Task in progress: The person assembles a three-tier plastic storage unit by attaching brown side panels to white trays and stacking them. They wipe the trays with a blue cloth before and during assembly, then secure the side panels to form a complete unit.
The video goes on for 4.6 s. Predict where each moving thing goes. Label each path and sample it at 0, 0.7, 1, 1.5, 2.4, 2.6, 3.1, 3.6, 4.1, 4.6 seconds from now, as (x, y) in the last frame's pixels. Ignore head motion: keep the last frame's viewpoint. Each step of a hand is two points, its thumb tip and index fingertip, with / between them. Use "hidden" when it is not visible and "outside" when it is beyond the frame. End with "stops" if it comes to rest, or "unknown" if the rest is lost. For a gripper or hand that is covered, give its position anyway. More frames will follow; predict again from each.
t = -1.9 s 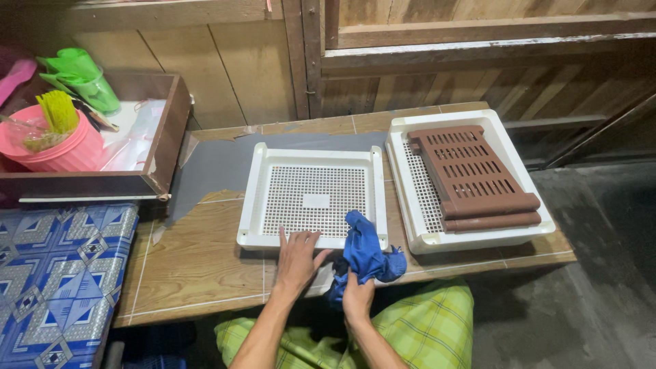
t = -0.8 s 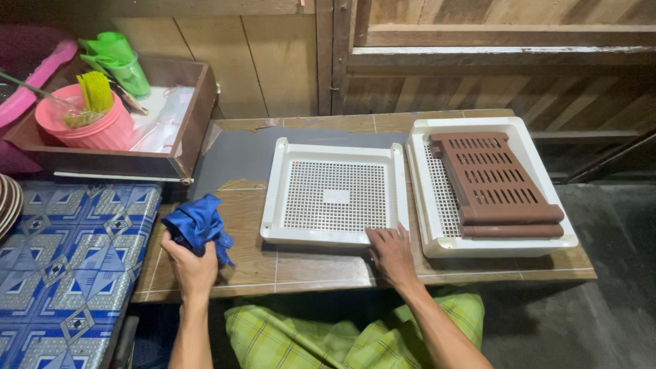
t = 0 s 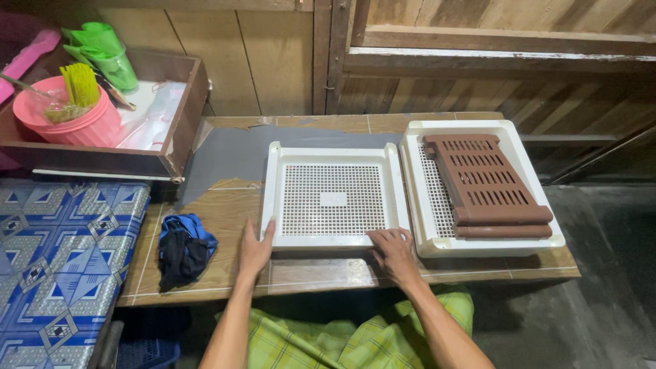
brown slotted side panel: (482, 177) (482, 177) (482, 177) (478, 173) (468, 147) (423, 147) (291, 173) (226, 172) (248, 170) (253, 172)
left hand: (274, 219)/(247, 213) (273, 234)/(263, 220) (338, 211)/(311, 195) (475, 199)/(453, 194) (462, 234)/(425, 175) (432, 237)/(385, 180) (285, 238)/(272, 225) (233, 234)/(227, 229) (248, 228)/(238, 220) (251, 225)/(243, 215)
right hand: (372, 251)/(367, 232) (372, 252)/(368, 231) (417, 228)/(428, 204) (516, 183)/(532, 181) (515, 182)/(531, 165) (471, 197)/(479, 179) (301, 254)/(315, 206) (322, 249)/(328, 236) (318, 253)/(324, 239) (317, 252)/(324, 239)

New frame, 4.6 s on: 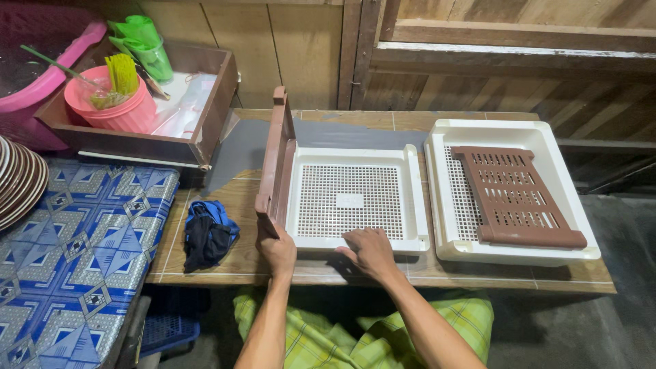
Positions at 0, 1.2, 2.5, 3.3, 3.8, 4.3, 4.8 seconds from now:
brown slotted side panel: (511, 197) (511, 197) (510, 189) (512, 168) (483, 157) (458, 167) (443, 167)
left hand: (272, 220)/(265, 209) (276, 221)/(261, 201) (513, 201)/(483, 180) (482, 195)/(475, 183) (491, 212)/(477, 189) (504, 242)/(484, 189) (480, 221)/(475, 190)
right hand: (336, 250)/(343, 237) (262, 186)/(262, 160) (546, 200)/(569, 189) (536, 220)/(576, 199) (463, 231)/(499, 206) (453, 249)/(450, 227) (440, 232)/(449, 222)

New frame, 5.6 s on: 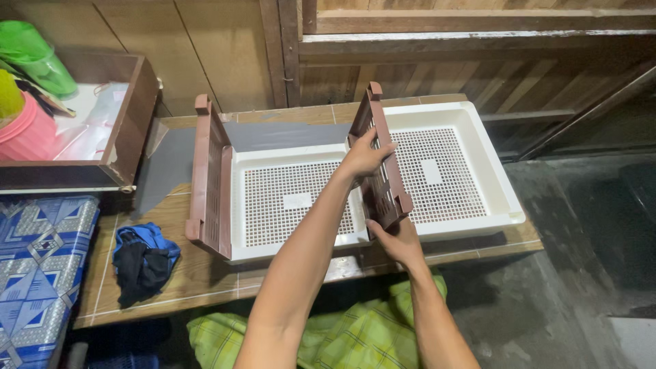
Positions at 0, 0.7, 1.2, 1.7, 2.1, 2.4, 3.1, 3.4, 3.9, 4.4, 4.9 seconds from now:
brown slotted side panel: (210, 180) (210, 180) (210, 180) (208, 177) (192, 175) (192, 175) (192, 175) (192, 175) (192, 175) (192, 175) (245, 112)
brown slotted side panel: (380, 164) (374, 162) (367, 160) (372, 163) (375, 164) (372, 163) (369, 176) (357, 195) (335, 220) (337, 221) (306, 236)
left hand: (395, 144)/(389, 128) (386, 145)/(382, 134) (295, 170)/(291, 163) (200, 170)/(186, 153) (154, 176)/(148, 170) (244, 268)/(274, 267) (284, 249)/(276, 259) (256, 238)/(256, 245) (238, 215)/(245, 215) (265, 262)/(261, 247) (233, 249)/(234, 233)
right hand: (369, 223)/(376, 211) (369, 224)/(377, 218) (402, 166)/(404, 143) (367, 142)/(376, 113) (362, 148)/(382, 119) (378, 105)/(376, 103) (365, 113)/(366, 102) (371, 134)/(376, 124) (377, 170)/(387, 152) (386, 172)/(381, 167) (366, 209)/(368, 203)

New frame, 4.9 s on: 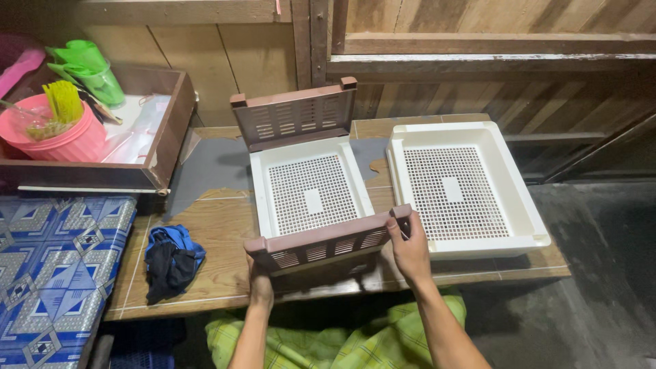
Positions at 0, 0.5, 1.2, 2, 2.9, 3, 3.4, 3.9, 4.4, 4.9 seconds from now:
brown slotted side panel: (296, 117) (304, 114) (325, 122) (323, 120) (359, 134) (364, 139) (366, 139) (375, 153) (374, 152) (377, 159)
brown slotted side panel: (328, 244) (320, 244) (290, 252) (290, 251) (254, 226) (252, 220) (247, 215) (231, 193) (229, 178) (226, 176)
left hand: (257, 252)/(258, 237) (244, 263)/(251, 249) (218, 251)/(233, 233) (288, 266)/(279, 258) (246, 247)/(260, 242) (245, 245)/(260, 247) (307, 282)/(292, 273) (263, 253)/(267, 266) (253, 241)/(251, 247) (238, 230)/(237, 237)
right hand: (389, 219)/(391, 213) (402, 235)/(386, 218) (381, 259)/(360, 243) (378, 116)/(384, 107) (403, 146)/(413, 141) (404, 157)/(415, 151) (396, 164)/(409, 152) (399, 185)/(406, 177) (380, 199)/(391, 192) (374, 213)/(385, 206)

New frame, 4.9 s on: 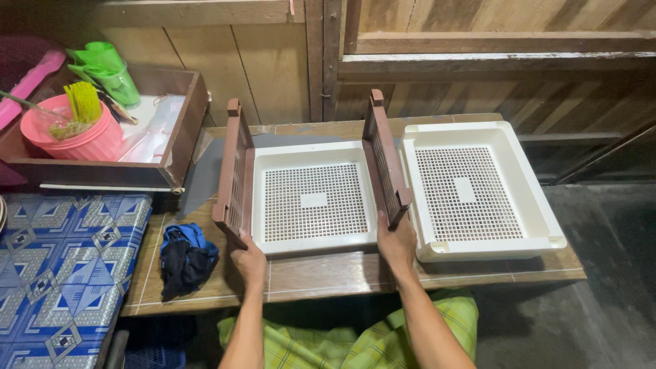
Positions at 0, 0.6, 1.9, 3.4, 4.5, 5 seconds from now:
white mesh tray: (314, 200) (313, 200) (326, 212) stops
brown slotted side panel: (385, 160) (387, 165) (403, 218) stops
brown slotted side panel: (235, 176) (234, 170) (240, 234) stops
white mesh tray: (465, 190) (465, 190) (478, 186) (528, 156) (335, 107) (333, 129)
left hand: (245, 230)/(245, 237) (241, 224)/(243, 230) (442, 242)/(418, 221) (494, 230)/(480, 216) (179, 116)/(214, 118) (245, 160)/(248, 143)
right hand: (382, 214)/(393, 207) (378, 217)/(391, 216) (519, 208)/(547, 199) (623, 199)/(631, 190) (438, 116)/(439, 88) (420, 125)/(419, 99)

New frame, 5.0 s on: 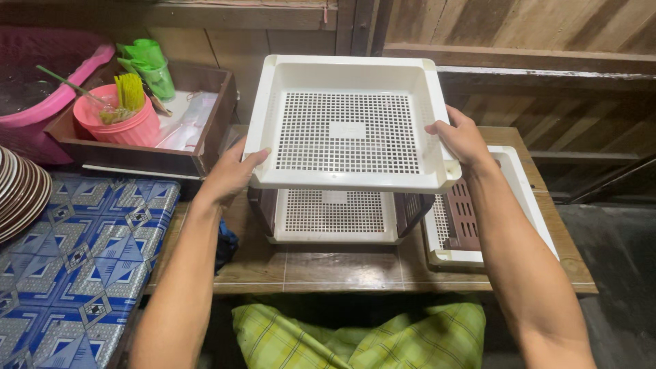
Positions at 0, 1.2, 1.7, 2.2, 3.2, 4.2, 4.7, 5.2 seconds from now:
white mesh tray: (347, 129) (339, 143) (338, 142) (340, 146) (339, 148) (339, 144) stops
left hand: (266, 153)/(269, 138) (262, 171)/(262, 152) (257, 163)/(258, 150) (267, 206)/(254, 180) (430, 221)/(421, 223) (419, 214)/(418, 212) (294, 219)/(261, 222) (313, 235)/(278, 239)
right hand: (430, 130)/(431, 107) (418, 145)/(416, 121) (417, 142)/(413, 119) (420, 146)/(414, 123) (418, 144)/(417, 122) (418, 160)/(417, 140) (445, 135)/(432, 140) (410, 182)/(401, 181)

